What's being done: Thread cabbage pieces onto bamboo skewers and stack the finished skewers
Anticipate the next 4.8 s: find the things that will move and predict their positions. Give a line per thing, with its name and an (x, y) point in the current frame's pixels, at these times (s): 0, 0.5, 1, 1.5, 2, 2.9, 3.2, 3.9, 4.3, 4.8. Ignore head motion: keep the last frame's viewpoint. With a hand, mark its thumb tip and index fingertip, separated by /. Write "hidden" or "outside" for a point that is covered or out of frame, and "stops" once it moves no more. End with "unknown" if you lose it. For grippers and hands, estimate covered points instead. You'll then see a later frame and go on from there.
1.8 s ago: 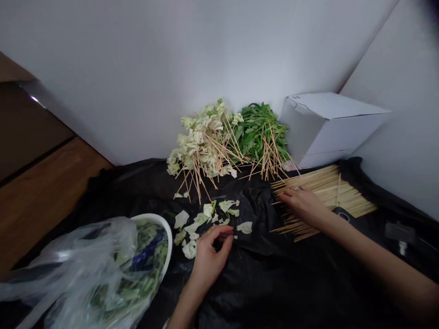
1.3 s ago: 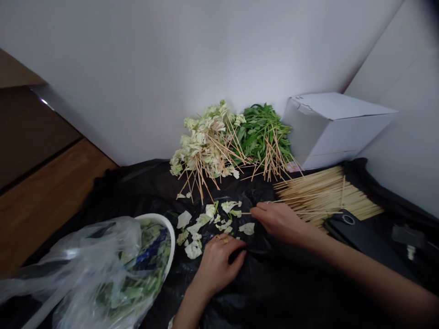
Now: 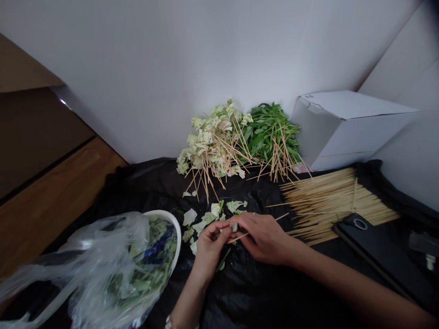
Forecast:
bamboo skewer: (258, 228) (259, 227) (253, 215) (253, 215) (252, 217) (251, 217) (252, 218) (254, 208) (254, 209) (251, 213)
pale cabbage piece: (234, 227) (224, 222) (212, 212) (209, 215) (210, 218) (209, 216) (210, 217) (230, 207) (231, 207) (229, 210)
left hand: (233, 228)/(232, 225) (223, 223)/(223, 222) (212, 219)/(211, 212) (209, 217)/(207, 216) (216, 220)/(214, 213) (212, 219)/(210, 216) (215, 220)/(210, 219) (223, 225)/(222, 213) (219, 223)/(221, 219) (208, 217)/(210, 213)
right hand: (240, 233)/(230, 225) (241, 229)/(231, 216) (249, 217)/(241, 214) (249, 218)/(243, 216) (247, 221)/(241, 219) (248, 220)/(241, 216) (248, 220)/(241, 217) (253, 211)/(246, 208) (252, 211)/(245, 209) (250, 216)/(242, 212)

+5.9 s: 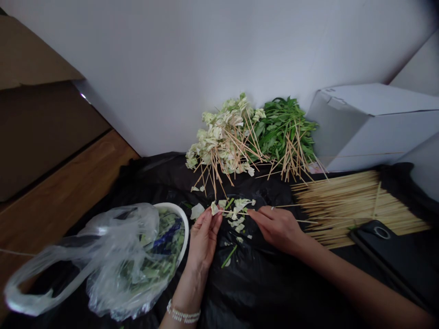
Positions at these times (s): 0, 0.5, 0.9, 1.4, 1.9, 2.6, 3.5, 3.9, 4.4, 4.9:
pale cabbage piece: (236, 210) (236, 213) (235, 215) (243, 213) (246, 208) (245, 209) (245, 209) (245, 210) (245, 216) (243, 216)
small cabbage piece: (214, 208) (216, 210) (217, 212) (239, 211) (241, 205) (240, 206) (240, 207) (241, 207) (241, 217) (240, 217)
light green cabbage piece: hidden hidden hidden hidden hidden hidden (210, 216) (219, 211) (215, 210) (221, 210)
left hand: (213, 210)/(212, 209) (214, 214)/(214, 210) (217, 213)/(216, 210) (223, 216)/(225, 214) (218, 221)/(219, 207) (219, 222)/(223, 219) (215, 216)/(217, 212) (216, 213)/(212, 209) (215, 213)/(209, 214) (223, 215)/(219, 211)

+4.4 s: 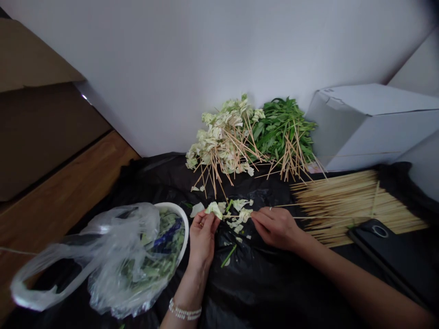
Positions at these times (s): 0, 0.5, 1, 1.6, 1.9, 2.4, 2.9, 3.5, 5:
small cabbage piece: (241, 217) (240, 216) (240, 216) (240, 213) (240, 216) (243, 206) (244, 206) (243, 205) (241, 212)
light green cabbage piece: (215, 209) (220, 209) (218, 210) (221, 209) (224, 209) (235, 203) (235, 204) (236, 204) (233, 209)
left hand: (215, 213)/(209, 213) (223, 215)/(218, 211) (217, 212)/(214, 214) (221, 216)/(218, 212) (226, 219)/(225, 214) (229, 221)/(229, 210) (224, 218)/(227, 210) (229, 220)/(226, 208) (219, 213)/(215, 209)
right hand: (256, 220)/(251, 219) (255, 219)/(250, 219) (255, 220)/(250, 219) (255, 219)/(251, 219) (255, 221)/(249, 220) (259, 212)/(254, 211) (259, 213)/(252, 212) (259, 213)/(253, 212) (257, 218)/(250, 216)

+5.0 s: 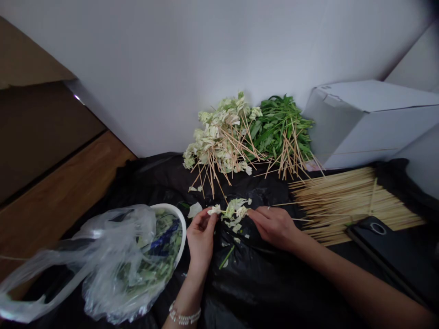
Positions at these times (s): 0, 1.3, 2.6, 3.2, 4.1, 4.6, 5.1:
bamboo skewer: (257, 215) (256, 218) (256, 218) (254, 198) (279, 115) (256, 127) (255, 130)
pale cabbage piece: (242, 212) (242, 215) (243, 215) (237, 203) (274, 96) (253, 113) hidden
small cabbage piece: (239, 212) (239, 215) (240, 216) (233, 203) (271, 93) hidden hidden
light green cabbage piece: (230, 209) (231, 212) (231, 214) (225, 207) (269, 85) hidden hidden
pale cabbage piece: (214, 210) (220, 211) (223, 212) (217, 208) (266, 78) hidden hidden
left hand: (216, 214)/(212, 210) (217, 218)/(218, 213) (221, 219)/(223, 215) (215, 216)/(212, 211) (231, 225)/(234, 226) (230, 225)/(234, 225) (236, 228)/(239, 227)
right hand: (255, 218)/(248, 216) (257, 220)/(250, 222) (257, 220)/(251, 225) (268, 199)/(259, 196) (283, 132)/(279, 122) (256, 134)/(253, 130) (298, 203)/(295, 206)

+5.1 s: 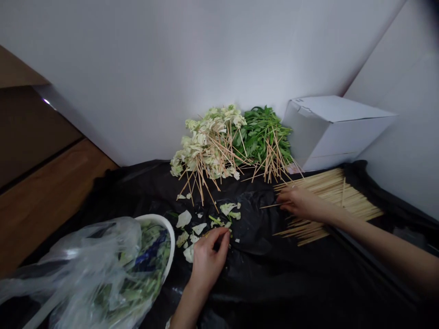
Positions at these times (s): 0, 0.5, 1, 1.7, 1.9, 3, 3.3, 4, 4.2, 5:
bamboo skewer: (285, 205) (241, 202) (241, 200) (249, 208) (251, 210) (250, 224) (251, 225) (257, 229) (255, 213) (252, 218)
light green cabbage piece: (227, 208) (227, 208) (229, 206) (221, 222) (219, 222) (211, 218) (213, 219) (225, 221) (232, 206) (228, 212)
left hand: (227, 235)/(230, 233) (229, 236)/(231, 234) (225, 233)/(229, 233) (220, 227)/(218, 225) (218, 225)/(214, 220) (214, 223)/(207, 221) (215, 227)/(212, 223) (227, 232)/(224, 223) (232, 235)/(231, 226) (202, 226)/(199, 215)
right hand: (283, 205)/(281, 207) (237, 208)/(236, 205) (237, 205)/(232, 205) (237, 219)/(233, 206) (244, 211)/(240, 208) (246, 225)/(232, 216) (245, 227)/(232, 217) (245, 225)/(233, 215) (250, 214)/(239, 204) (249, 220)/(236, 210)

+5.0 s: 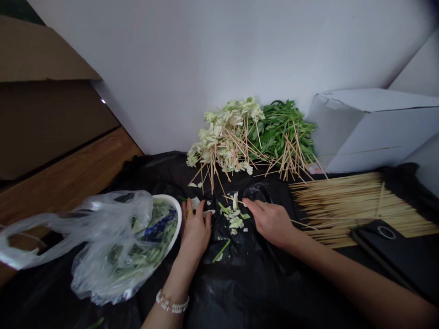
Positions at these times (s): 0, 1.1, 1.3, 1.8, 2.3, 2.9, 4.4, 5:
light green cabbage piece: (235, 200) (233, 201) (232, 202) (232, 204) (236, 199) (234, 202) (231, 210) (237, 209)
broad whitish cabbage piece: (195, 203) (215, 202) (214, 202) (219, 202) (228, 200) (226, 202) (225, 212) (230, 208)
small pale cabbage piece: hidden hidden hidden hidden (210, 213) (210, 214) (221, 214) (226, 211)
left hand: (208, 211)/(206, 202) (215, 207)/(210, 201) (216, 208)/(211, 205) (220, 210)/(219, 208) (202, 206)/(206, 200) (213, 212)/(217, 209) (224, 213)/(221, 211) (195, 200)/(196, 194)
right hand: (256, 212)/(244, 201) (253, 213)/(241, 204) (252, 213)/(240, 204) (253, 216)/(241, 206) (256, 210)/(244, 200) (255, 211)/(243, 201) (249, 217)/(242, 212) (252, 213)/(244, 209)

